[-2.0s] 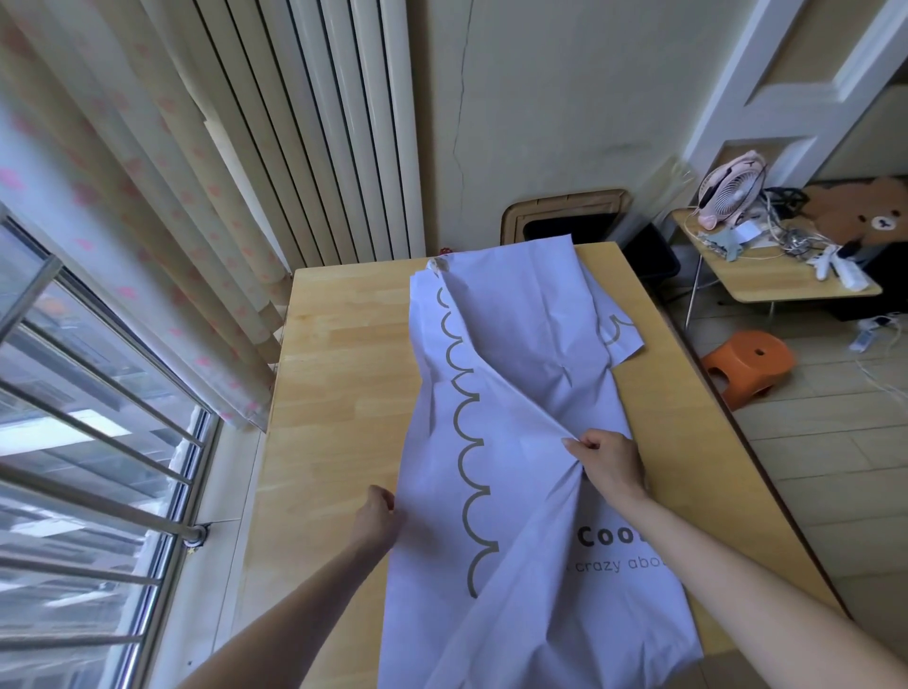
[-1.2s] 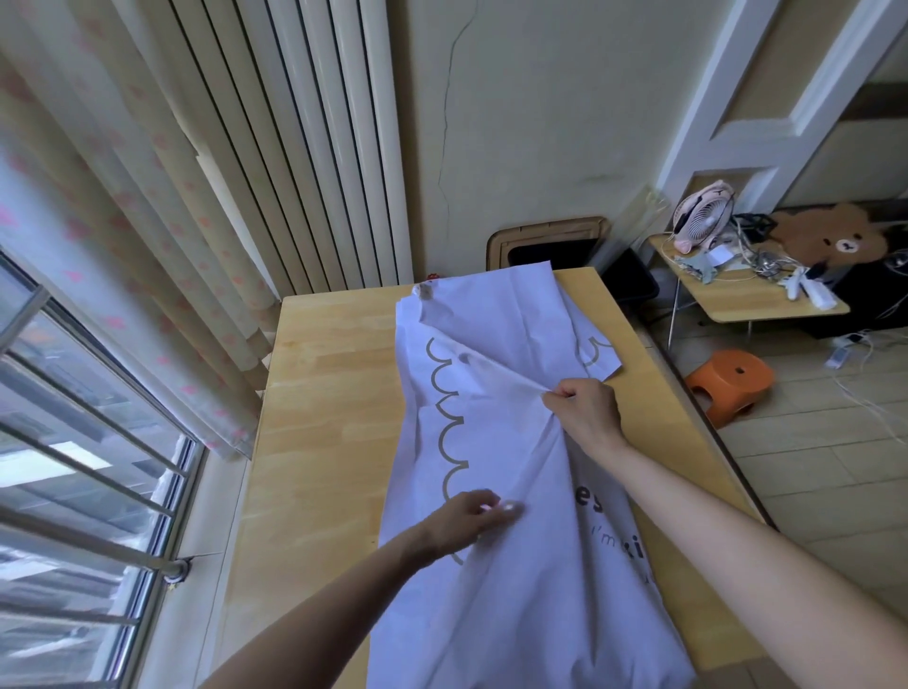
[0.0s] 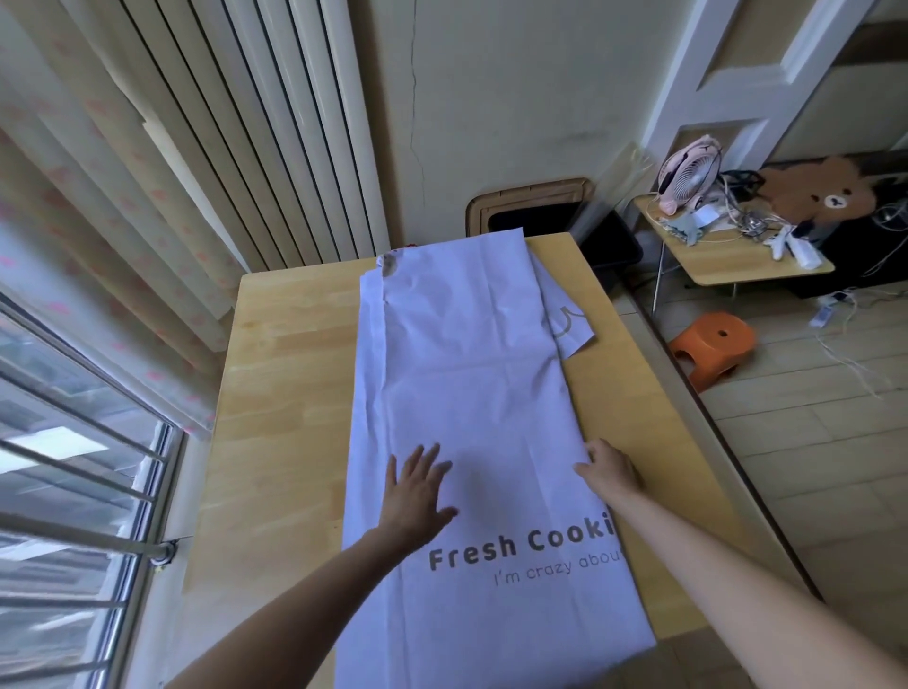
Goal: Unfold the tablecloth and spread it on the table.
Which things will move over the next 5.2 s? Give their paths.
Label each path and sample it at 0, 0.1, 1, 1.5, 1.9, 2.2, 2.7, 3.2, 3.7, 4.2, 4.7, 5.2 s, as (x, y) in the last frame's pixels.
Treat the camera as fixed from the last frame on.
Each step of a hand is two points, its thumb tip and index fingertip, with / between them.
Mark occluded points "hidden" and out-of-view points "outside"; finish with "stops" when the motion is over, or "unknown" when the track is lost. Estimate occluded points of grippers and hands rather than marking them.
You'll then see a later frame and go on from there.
white printed tablecloth: (480, 462) (481, 460) (488, 443) (511, 456) (574, 409) (591, 361) (536, 343) (509, 389) (461, 422) (457, 421) (470, 418) (433, 391)
left hand: (455, 501)/(444, 450) (448, 532)/(441, 483) (515, 367)/(512, 374) (502, 299)/(509, 310) (458, 194)/(465, 195) (426, 234)/(444, 229) (400, 328)/(401, 330) (366, 382)/(361, 391) (308, 472)/(299, 487) (395, 388)/(390, 358) (424, 311)/(411, 283) (406, 259)/(376, 233)
right hand: (573, 466)/(583, 454) (586, 486)/(601, 479) (558, 480)/(542, 474) (575, 457)/(613, 468) (657, 369)/(676, 374) (701, 264)/(701, 264) (679, 391)/(673, 377) (520, 481)/(517, 451) (518, 461)/(475, 442) (510, 469)/(512, 478) (502, 372)/(498, 378) (478, 293)/(480, 265)

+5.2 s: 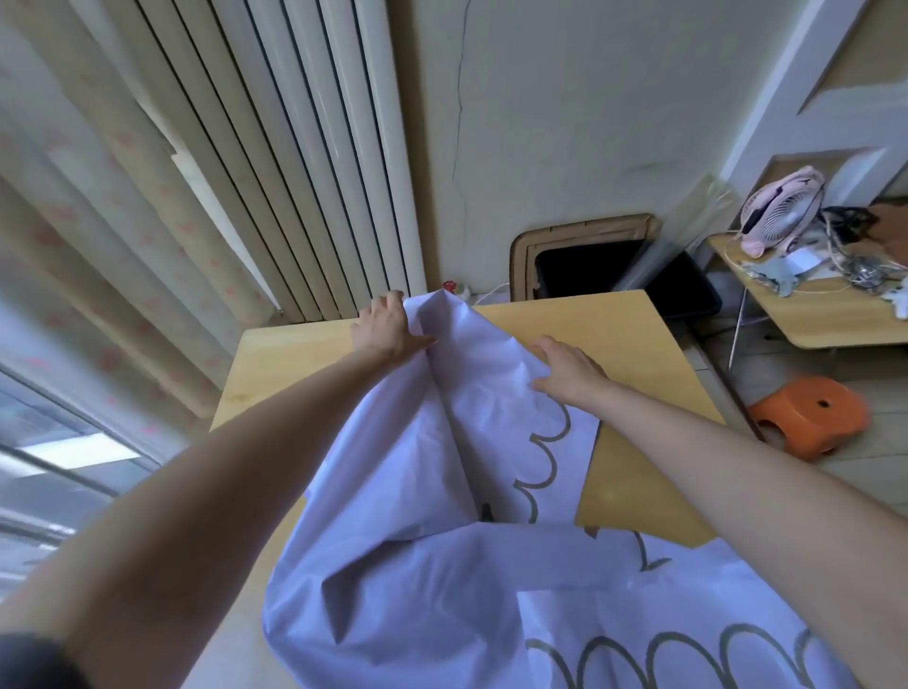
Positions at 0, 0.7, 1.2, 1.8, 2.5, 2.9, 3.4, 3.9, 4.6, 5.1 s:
white printed tablecloth: (461, 526) (448, 484) (420, 485) (403, 572) (438, 626) (464, 618) (487, 656) (483, 678) (493, 638) (481, 594)
left hand: (434, 338)/(397, 300) (391, 284)/(388, 299) (268, 426)/(270, 441) (276, 451)/(248, 436) (444, 577)/(478, 493) (451, 510)/(430, 533) (397, 489)/(420, 461) (373, 507)/(358, 454) outside/(418, 666) (398, 642)/(387, 544)
right hand: (530, 385)/(533, 343) (587, 229)/(581, 233) (411, 269)/(359, 218) (469, 563)/(490, 516) (566, 633)/(561, 651) (626, 626)/(628, 647) (548, 558)/(565, 459) (551, 490)/(607, 518) outside/(602, 636) outside

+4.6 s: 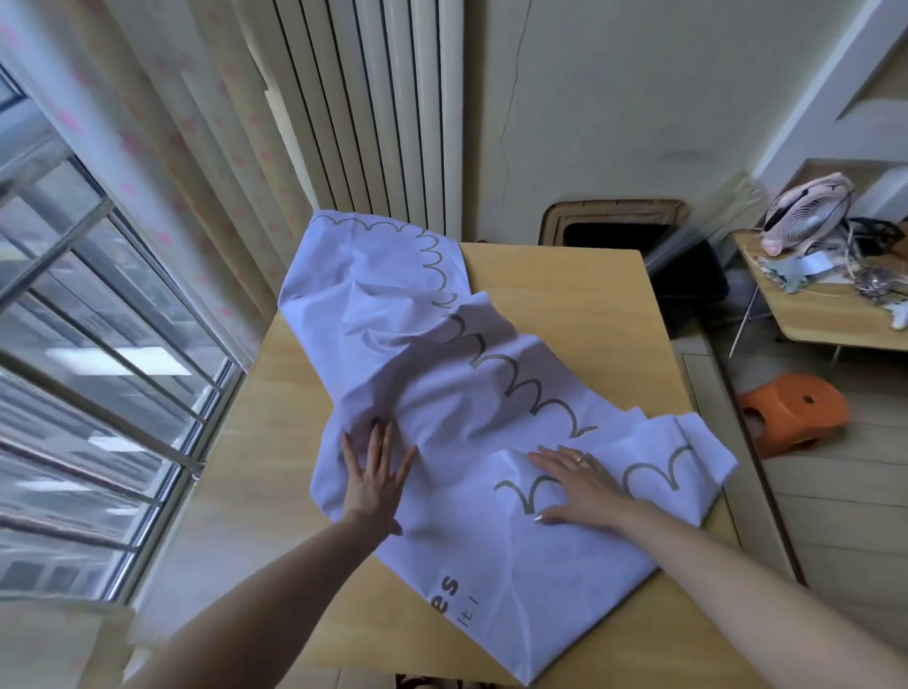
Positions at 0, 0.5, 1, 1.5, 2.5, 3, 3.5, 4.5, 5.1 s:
white printed tablecloth: (461, 433) (459, 410) (430, 389) (386, 412) (367, 413) (372, 414) (391, 412) (397, 399) (411, 420)
left hand: (401, 528)/(410, 437) (399, 436)/(400, 380) (471, 518)/(434, 480) (272, 491)/(281, 475) (392, 530)/(391, 540) (332, 540)/(321, 556) (202, 522)/(184, 536) (386, 478)/(393, 481) (381, 485)/(382, 496)
right hand: (537, 517)/(534, 450) (505, 473)/(528, 481) (461, 420)/(460, 418) (511, 458)/(518, 436) (454, 471)/(482, 465) (489, 443)/(510, 451) (642, 414)/(655, 419) (512, 416)/(514, 410) (517, 374)/(507, 377)

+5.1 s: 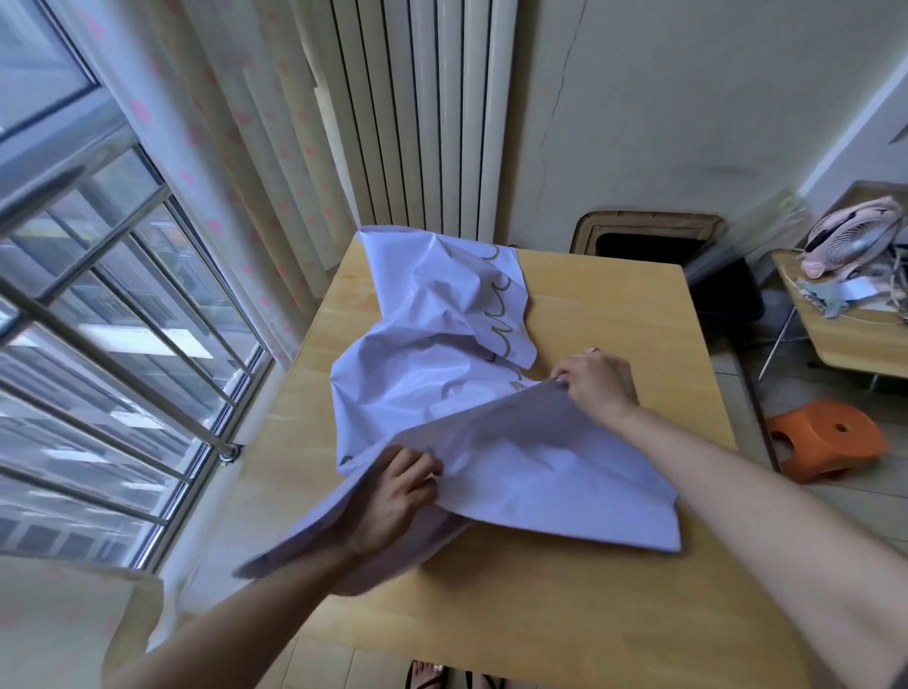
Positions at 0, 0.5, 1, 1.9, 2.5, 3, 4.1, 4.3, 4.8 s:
white printed tablecloth: (461, 419) (457, 415) (452, 411) (516, 390) (487, 395) (504, 428) (511, 405) (497, 440) (480, 462)
left hand: (434, 479)/(433, 490) (498, 485)/(467, 495) (458, 516)/(447, 498) (480, 467)/(464, 461) (565, 445)/(558, 398) (419, 448)/(425, 450) (265, 355)/(269, 353) (282, 420)/(270, 415) (367, 401)/(370, 395)
right hand: (565, 382)/(555, 384) (541, 406)/(510, 371) (470, 382)/(473, 390) (621, 360)/(632, 364) (552, 415)/(543, 397) (597, 390)/(626, 391) (780, 388)/(748, 376) (733, 442)/(710, 450) (605, 413)/(590, 419)

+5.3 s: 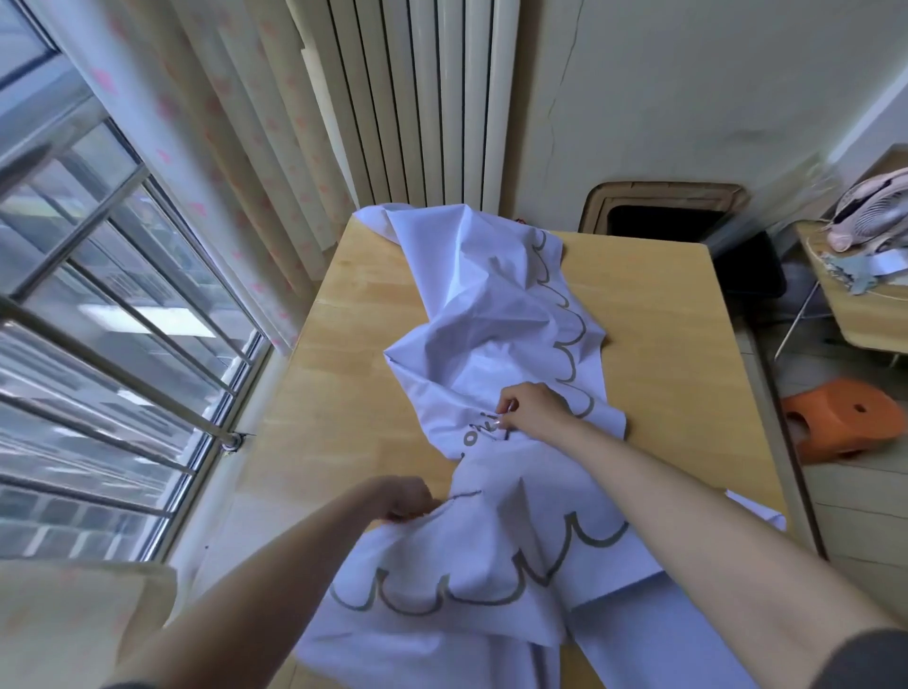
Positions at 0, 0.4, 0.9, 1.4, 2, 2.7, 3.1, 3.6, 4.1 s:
white printed tablecloth: (497, 455) (510, 464) (580, 482) (601, 481) (596, 471) (567, 478) (569, 474) (576, 468) (611, 450)
left hand: (442, 505)/(429, 521) (458, 439)/(467, 439) (565, 347)/(557, 355) (565, 372)/(542, 406) (521, 364)/(510, 379) (565, 415)/(557, 359) (621, 486)/(588, 420) (620, 472)/(607, 423) (566, 421)/(520, 401)
right hand: (499, 423)/(497, 417) (528, 426)/(537, 428) (607, 367)/(616, 376) (623, 362)/(631, 370) (686, 361)/(699, 368) (539, 346)/(557, 330) (556, 339)/(564, 354) (581, 337)/(578, 355) (685, 334)/(687, 340)

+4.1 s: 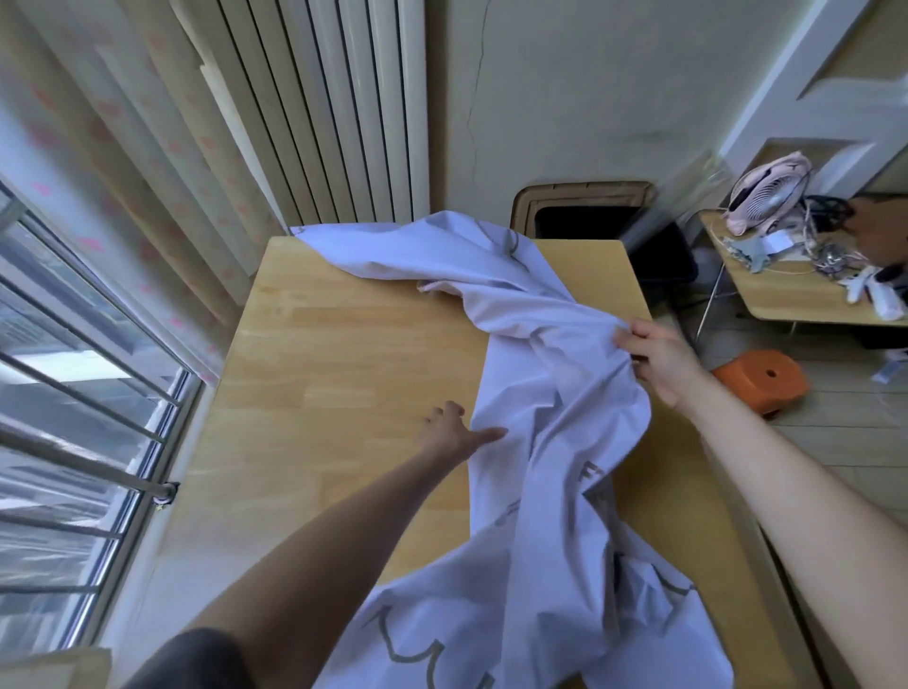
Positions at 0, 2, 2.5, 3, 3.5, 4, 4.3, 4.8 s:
white printed tablecloth: (546, 455) (493, 466) (497, 476) (482, 490) (471, 488) (455, 480) (468, 474) (482, 460)
left hand: (503, 430)/(458, 414) (416, 425)/(410, 429) (383, 422)/(379, 425) (263, 396)/(259, 398) (320, 378)/(313, 378) (295, 367)/(288, 370) (249, 361)/(250, 361) (187, 356)/(180, 358)
right hand: (600, 333)/(603, 338) (569, 464)/(566, 473) (604, 467)/(613, 463) (729, 428)/(732, 427) (553, 427)/(551, 390) (490, 385)/(491, 381) (591, 349)/(586, 349) (725, 380)/(717, 386)

